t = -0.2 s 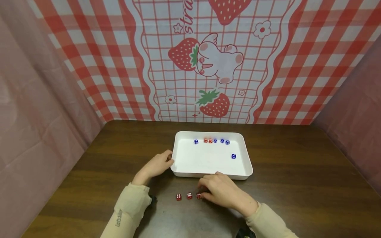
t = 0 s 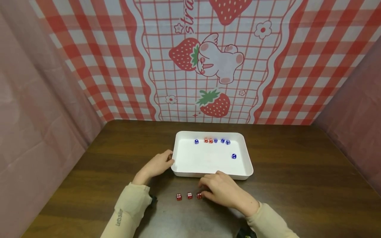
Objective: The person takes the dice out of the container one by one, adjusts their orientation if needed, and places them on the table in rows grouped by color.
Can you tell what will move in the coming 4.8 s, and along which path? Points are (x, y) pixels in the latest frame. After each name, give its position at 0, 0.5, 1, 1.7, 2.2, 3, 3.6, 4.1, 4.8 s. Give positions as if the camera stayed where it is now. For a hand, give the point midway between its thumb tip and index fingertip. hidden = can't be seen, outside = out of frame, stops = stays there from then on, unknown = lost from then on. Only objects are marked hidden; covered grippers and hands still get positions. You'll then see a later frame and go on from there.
right hand: (204, 189) (206, 186) (208, 183) (212, 166) (213, 159) (217, 151) (219, 148) (218, 142) (217, 140)

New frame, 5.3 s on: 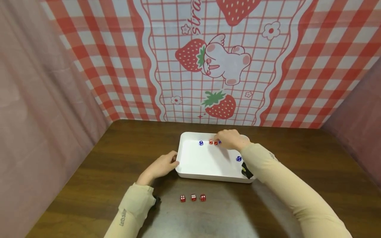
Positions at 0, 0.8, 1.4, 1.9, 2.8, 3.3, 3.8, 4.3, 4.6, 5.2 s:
red die with white pips: (216, 143) (216, 143) (217, 143) (217, 144) (219, 144) (222, 147) (221, 151) (218, 158) (218, 160) (217, 165)
right hand: (219, 142) (219, 144) (223, 144) (223, 144) (222, 142) (224, 145) (223, 150) (221, 156) (221, 158) (220, 164)

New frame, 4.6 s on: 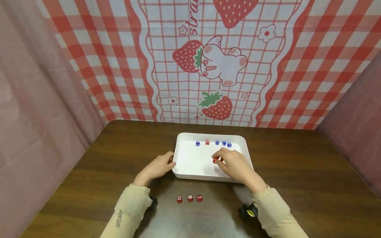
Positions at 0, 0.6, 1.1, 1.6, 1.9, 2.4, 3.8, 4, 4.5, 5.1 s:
red die with white pips: (215, 161) (214, 165) (209, 169) (208, 176) (208, 183) (207, 195) (208, 198) stops
right hand: (218, 159) (216, 164) (211, 168) (211, 175) (210, 182) (210, 194) (213, 186) (214, 181) (213, 169) (218, 149)

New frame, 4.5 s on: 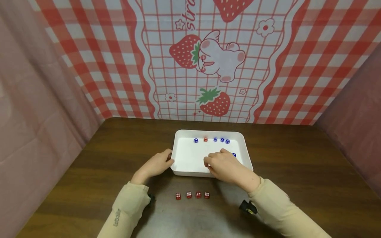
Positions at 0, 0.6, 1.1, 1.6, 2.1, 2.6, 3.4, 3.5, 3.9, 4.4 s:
right hand: (212, 166) (216, 146) (212, 138) (208, 138) (207, 138) (209, 140) (211, 142) stops

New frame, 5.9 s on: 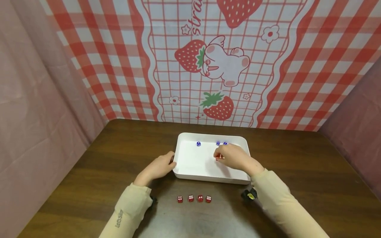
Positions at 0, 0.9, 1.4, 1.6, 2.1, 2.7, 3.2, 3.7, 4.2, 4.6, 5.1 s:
red die with white pips: (218, 157) (218, 165) (219, 170) (218, 172) (217, 180) (218, 196) (217, 200) stops
right hand: (220, 158) (218, 164) (220, 168) (220, 171) (218, 179) (220, 194) (219, 199) (219, 199) (223, 190) (231, 168) (235, 158)

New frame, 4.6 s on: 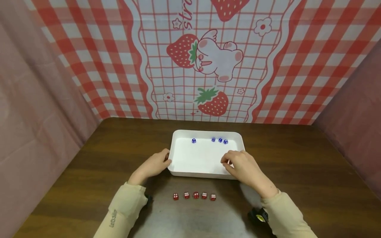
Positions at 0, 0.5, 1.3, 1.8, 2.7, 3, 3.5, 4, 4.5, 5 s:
blue die with white pips: (231, 155) (231, 155) hidden hidden (220, 166) hidden hidden hidden hidden hidden
right hand: (226, 164) (230, 154) (233, 159) (233, 161) (223, 164) (219, 167) (213, 175) (204, 187) (195, 197) (187, 209)

